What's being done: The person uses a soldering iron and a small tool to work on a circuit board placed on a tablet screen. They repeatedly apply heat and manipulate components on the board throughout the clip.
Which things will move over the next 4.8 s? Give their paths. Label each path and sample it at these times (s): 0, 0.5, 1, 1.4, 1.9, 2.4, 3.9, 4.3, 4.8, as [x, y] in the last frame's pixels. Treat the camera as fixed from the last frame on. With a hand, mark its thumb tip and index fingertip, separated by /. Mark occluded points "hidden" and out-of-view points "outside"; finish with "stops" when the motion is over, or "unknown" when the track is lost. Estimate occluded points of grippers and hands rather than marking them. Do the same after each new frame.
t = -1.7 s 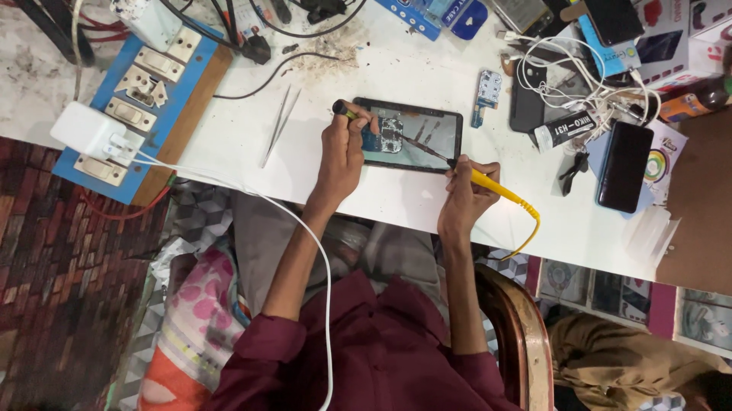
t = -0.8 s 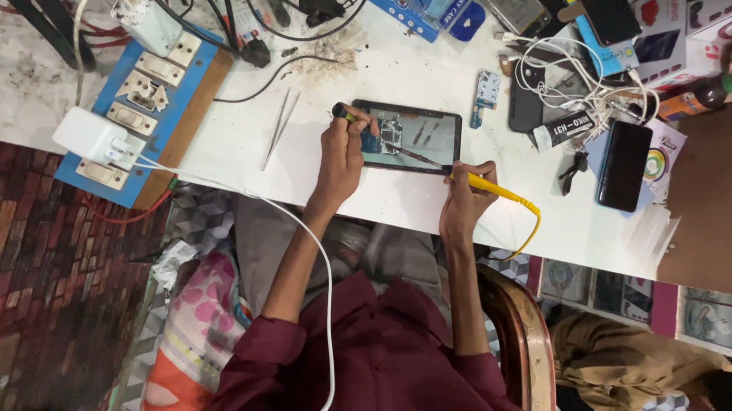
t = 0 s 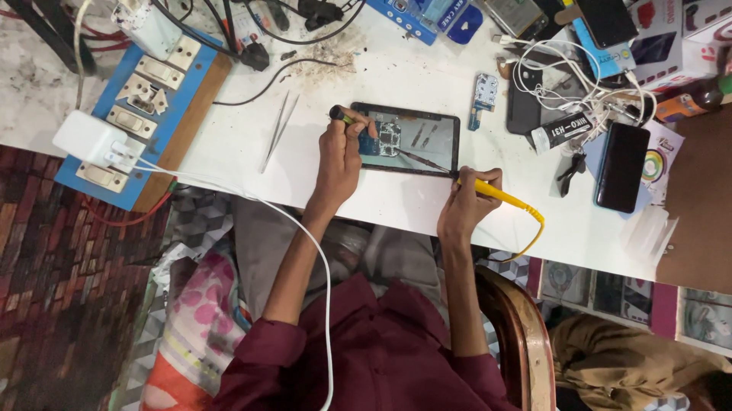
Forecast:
yellow soldering iron: [484, 187] [485, 183] [491, 187] [497, 184] [502, 178] [493, 177] [484, 177] stops
small black and green screwdriver: [347, 119] [351, 116] [356, 122] [362, 124] [363, 127] [352, 117] stops
left hand: [355, 121]/[362, 125] [358, 117]/[367, 123] [364, 120]/[372, 125] [371, 125]/[379, 130] [371, 127]/[380, 133] [363, 119]/[370, 124] stops
right hand: [465, 168]/[477, 181] [467, 162]/[477, 177] [470, 165]/[481, 180] [482, 164]/[491, 172] [490, 158]/[491, 172] [477, 158]/[481, 169] [474, 157]/[475, 172] [472, 156]/[474, 172] [467, 157]/[472, 171]

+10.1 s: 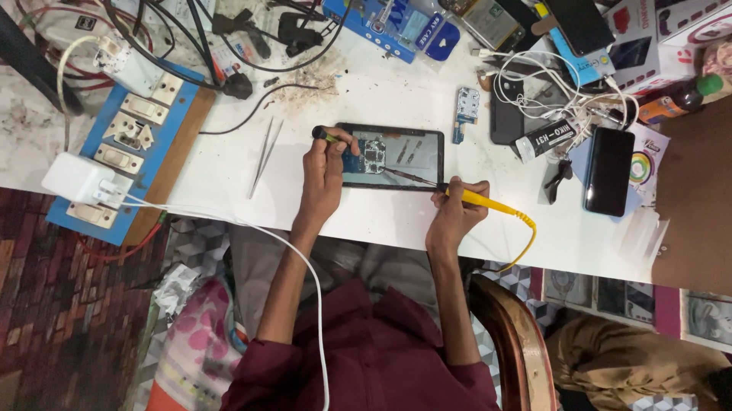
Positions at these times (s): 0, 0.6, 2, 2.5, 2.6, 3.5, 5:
yellow soldering iron: [470, 198] [475, 196] [482, 197] [489, 199] [491, 200] [470, 194] [464, 197]
small black and green screwdriver: [331, 138] [272, 151] [343, 128] [396, 164] [396, 173] [327, 131] [329, 137]
phone circuit board with small display: [364, 156] [354, 155] [350, 128] [351, 152] [346, 152] [360, 161] [363, 162]
left hand: [339, 140]/[349, 142] [284, 147]/[300, 151] [344, 134]/[338, 131] [383, 170]/[383, 166] [387, 178]/[380, 161] [342, 131]/[348, 135] [342, 136]/[347, 142]
right hand: [455, 178]/[463, 193] [467, 175]/[465, 190] [475, 175]/[469, 191] [491, 178]/[479, 189] [492, 179]/[479, 189] [453, 174]/[461, 190] [451, 177]/[459, 190]

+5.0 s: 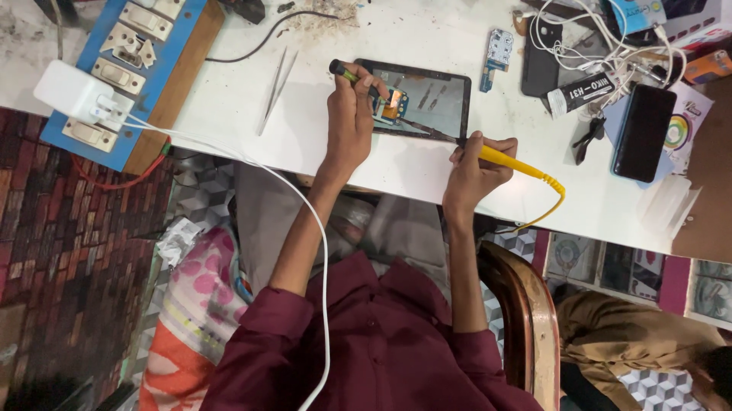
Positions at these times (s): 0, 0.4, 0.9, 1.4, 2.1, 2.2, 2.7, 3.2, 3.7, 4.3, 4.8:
small black and green screwdriver: [349, 75] [350, 77] [355, 81] [485, 132] [502, 162] [503, 166] [496, 166] [497, 164] [498, 164] [494, 161] [499, 167]
phone circuit board with small display: [385, 105] [386, 105] [391, 106] [379, 91] stops
left hand: [363, 75]/[368, 83] [364, 79]/[369, 84] [369, 84]/[374, 87] [480, 174]/[499, 137] [487, 161]/[502, 142] [484, 162]/[500, 149] [491, 174]/[496, 153] [477, 164]/[495, 148] [476, 163]/[495, 150] [476, 165]/[492, 148] [482, 169]/[502, 148]
right hand: [477, 131]/[484, 147] [475, 131]/[483, 148] [481, 130]/[491, 144] [446, 136]/[468, 132] [496, 263]/[489, 228] [591, 240]/[570, 218] [614, 133]/[660, 143] [619, 130]/[674, 147] [617, 126]/[686, 142] [622, 127]/[675, 143] [523, 316]/[520, 311]

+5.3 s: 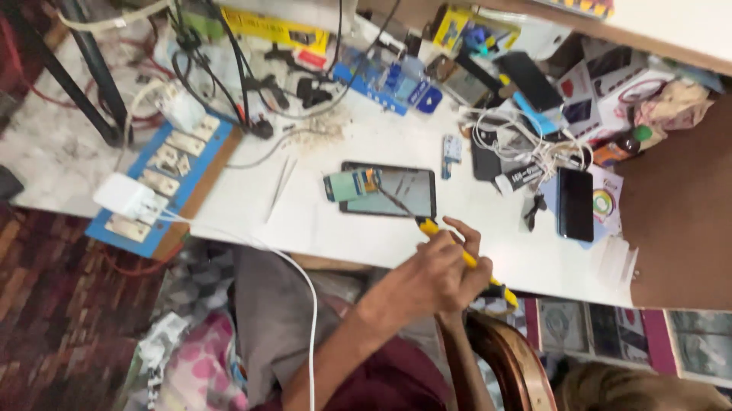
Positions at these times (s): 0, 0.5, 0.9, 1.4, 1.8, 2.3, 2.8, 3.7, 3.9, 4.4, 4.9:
yellow soldering iron: [450, 242] [487, 222] [466, 208] [466, 203] [466, 206] [458, 210] [457, 210] [469, 213] [466, 212] [461, 211] [457, 215]
small black and green screwdriver: [419, 214] [390, 200] [378, 203] [379, 192] [325, 176] [336, 170] [330, 173] [334, 172] [341, 174] stops
left hand: [479, 258]/[477, 266] [386, 216]/[389, 192] [370, 207]/[379, 183] [377, 202]/[381, 184] [322, 168]/[330, 175] [347, 170]/[349, 167] [340, 171]/[343, 170] [344, 172]/[349, 174] [351, 173]/[355, 175] stops
right hand: [431, 241]/[453, 234] [478, 207]/[479, 197] [457, 197]/[461, 186] [455, 196]/[458, 190] [467, 195]/[461, 207] [449, 196]/[444, 206] [445, 195]/[443, 205] [461, 197]/[456, 210] [461, 197]/[456, 211] [453, 198]/[449, 210] [451, 200]/[448, 212]

